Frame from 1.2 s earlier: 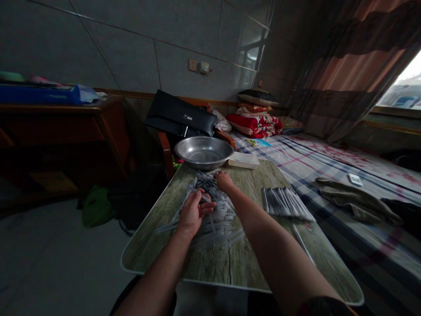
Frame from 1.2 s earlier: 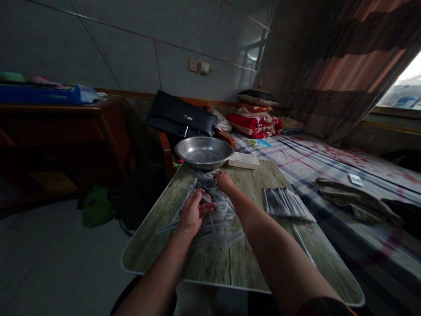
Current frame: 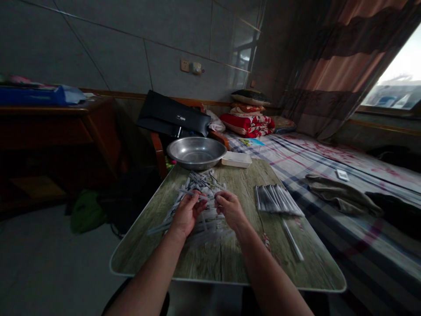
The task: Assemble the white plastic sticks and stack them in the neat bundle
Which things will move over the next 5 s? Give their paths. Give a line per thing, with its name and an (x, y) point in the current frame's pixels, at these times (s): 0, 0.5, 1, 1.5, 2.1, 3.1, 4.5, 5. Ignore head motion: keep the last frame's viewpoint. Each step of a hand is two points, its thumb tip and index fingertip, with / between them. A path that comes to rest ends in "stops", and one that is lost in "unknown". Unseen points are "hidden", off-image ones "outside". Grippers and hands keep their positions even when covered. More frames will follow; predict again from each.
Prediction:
white plastic stick: (195, 196) (198, 196) (199, 196) (201, 198) (202, 198) (201, 198) (198, 204) (206, 202)
left hand: (200, 193)/(198, 194) (202, 195)/(199, 194) (203, 195)/(200, 194) (204, 197)/(202, 195) (207, 199)/(205, 196) (208, 199)/(206, 197) (196, 193)/(200, 195) (209, 201)/(212, 200)
right hand: (216, 198)/(216, 198) (215, 200)/(214, 197) (214, 200)/(214, 197) (215, 200)/(214, 199) (216, 199)/(217, 200) (217, 199)/(217, 205) (222, 206)/(222, 204) (222, 206)/(221, 203)

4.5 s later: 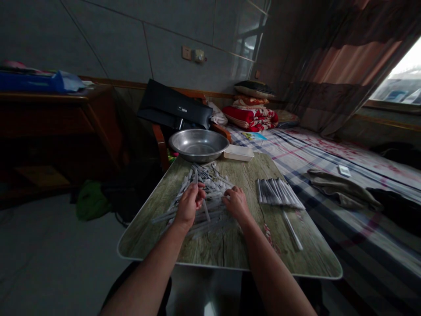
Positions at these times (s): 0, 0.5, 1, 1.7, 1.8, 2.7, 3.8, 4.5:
white plastic stick: (201, 195) (209, 193) (214, 194) (220, 192) (221, 193) (225, 196) (221, 190) (303, 228)
left hand: (199, 184)/(203, 187) (211, 193)/(214, 192) unknown
right hand: (224, 198)/(224, 196) (224, 198)/(222, 195) (230, 187)/(230, 179) (229, 187)/(228, 185) (231, 184)/(229, 186) (234, 185)/(220, 189) (233, 185)/(233, 187) (313, 242)/(313, 243)

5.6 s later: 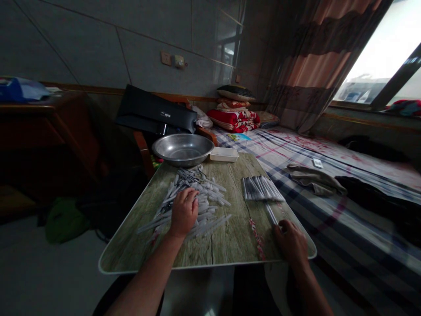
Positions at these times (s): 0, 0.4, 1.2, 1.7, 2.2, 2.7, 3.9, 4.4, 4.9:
white plastic stick: hidden hidden (177, 185) (187, 199) (195, 196) (171, 189) (173, 191) (174, 192) (167, 187)
left hand: (196, 199)/(200, 193) (194, 197)/(198, 192) (177, 191)/(181, 186) (194, 206)/(196, 204) (194, 202)/(195, 202) (175, 189)/(159, 183) (175, 190)/(161, 188) (180, 188)/(175, 189) (162, 187)/(162, 187)
right hand: (276, 225)/(278, 227) (256, 206)/(256, 205) (199, 198)/(201, 197) (205, 194)/(203, 193) (211, 187)/(210, 185) (219, 182)/(218, 182) (213, 185)/(210, 186) (211, 186)/(206, 187) (200, 202)/(193, 200)

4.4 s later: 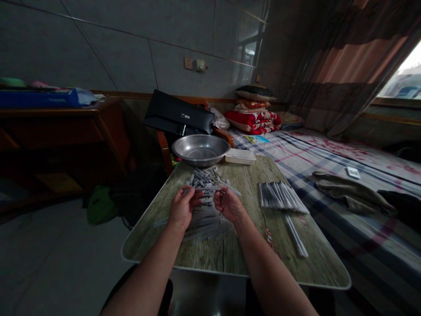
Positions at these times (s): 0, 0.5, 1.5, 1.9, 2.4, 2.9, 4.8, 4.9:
white plastic stick: (189, 190) (183, 186) (184, 185) (184, 185) (191, 186) (191, 187) (197, 187) (197, 186)
left hand: (195, 187)/(190, 188) (179, 185)/(178, 185) (180, 185)/(180, 184) (181, 186)/(182, 185) (190, 188)/(188, 187) (194, 189)/(189, 188) (200, 187)/(197, 187) (200, 187)/(197, 186)
right hand: (226, 188)/(220, 189) (214, 203)/(207, 200) (201, 204)/(197, 204) (200, 206)/(198, 206) (215, 188)/(217, 186) (221, 186)/(221, 184) (223, 184)/(222, 195) (222, 185)/(220, 191)

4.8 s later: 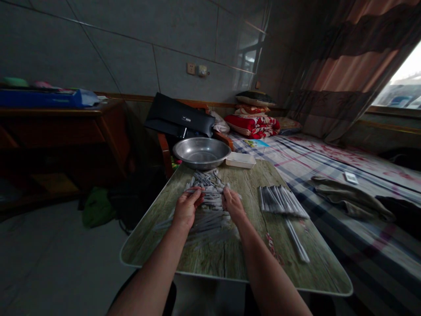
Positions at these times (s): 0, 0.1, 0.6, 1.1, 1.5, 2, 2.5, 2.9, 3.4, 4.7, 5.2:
white plastic stick: (199, 190) (199, 189) (199, 190) (199, 189) (199, 189) (194, 187) (193, 187) (199, 188) (215, 199) (224, 200) (222, 197)
left hand: (202, 190)/(198, 190) (202, 190)/(198, 189) (201, 190)/(198, 189) (202, 190)/(198, 189) (201, 190)/(197, 189) (195, 186)/(194, 186) (197, 188)/(197, 188) (202, 189)/(203, 189) (218, 203)/(220, 202) (223, 205)/(227, 204) (220, 203)/(224, 201)
right hand: (224, 187)/(223, 198) (224, 189)/(221, 195) (222, 189)/(219, 195) (220, 191)/(221, 197) (219, 191)/(221, 201) (222, 197)/(219, 199) (221, 208)/(219, 207) (220, 199)/(220, 198) (228, 189)/(228, 188) (230, 188)/(212, 197) (227, 185)/(217, 196)

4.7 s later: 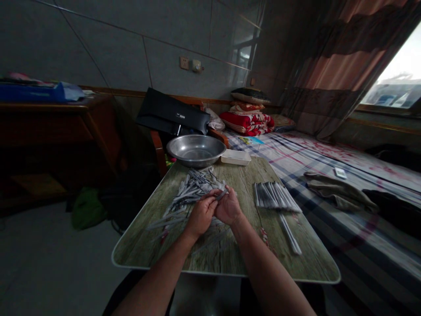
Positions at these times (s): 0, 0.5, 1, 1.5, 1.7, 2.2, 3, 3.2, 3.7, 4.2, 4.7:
white plastic stick: (220, 197) (217, 194) (244, 200) (305, 232) (296, 230) (293, 230) (292, 229) (292, 228) (293, 232) stops
left hand: (219, 202)/(222, 201) (215, 200)/(220, 198) (228, 219)/(229, 204) (237, 253)/(238, 228) (228, 239)/(235, 226) (220, 230)/(232, 220) (211, 225)/(225, 219) (208, 224)/(224, 216) (208, 228)/(223, 216) (215, 233)/(226, 217) (212, 231)/(223, 214)
right hand: (225, 185)/(208, 194) (222, 182)/(212, 193) (260, 204)/(261, 205) (315, 245)/(317, 248) (303, 240)/(304, 242) (291, 239)/(295, 239) (292, 238)/(295, 236) (293, 239)/(296, 237) (281, 228)/(281, 224) (204, 193)/(200, 194) (199, 188)/(195, 188)

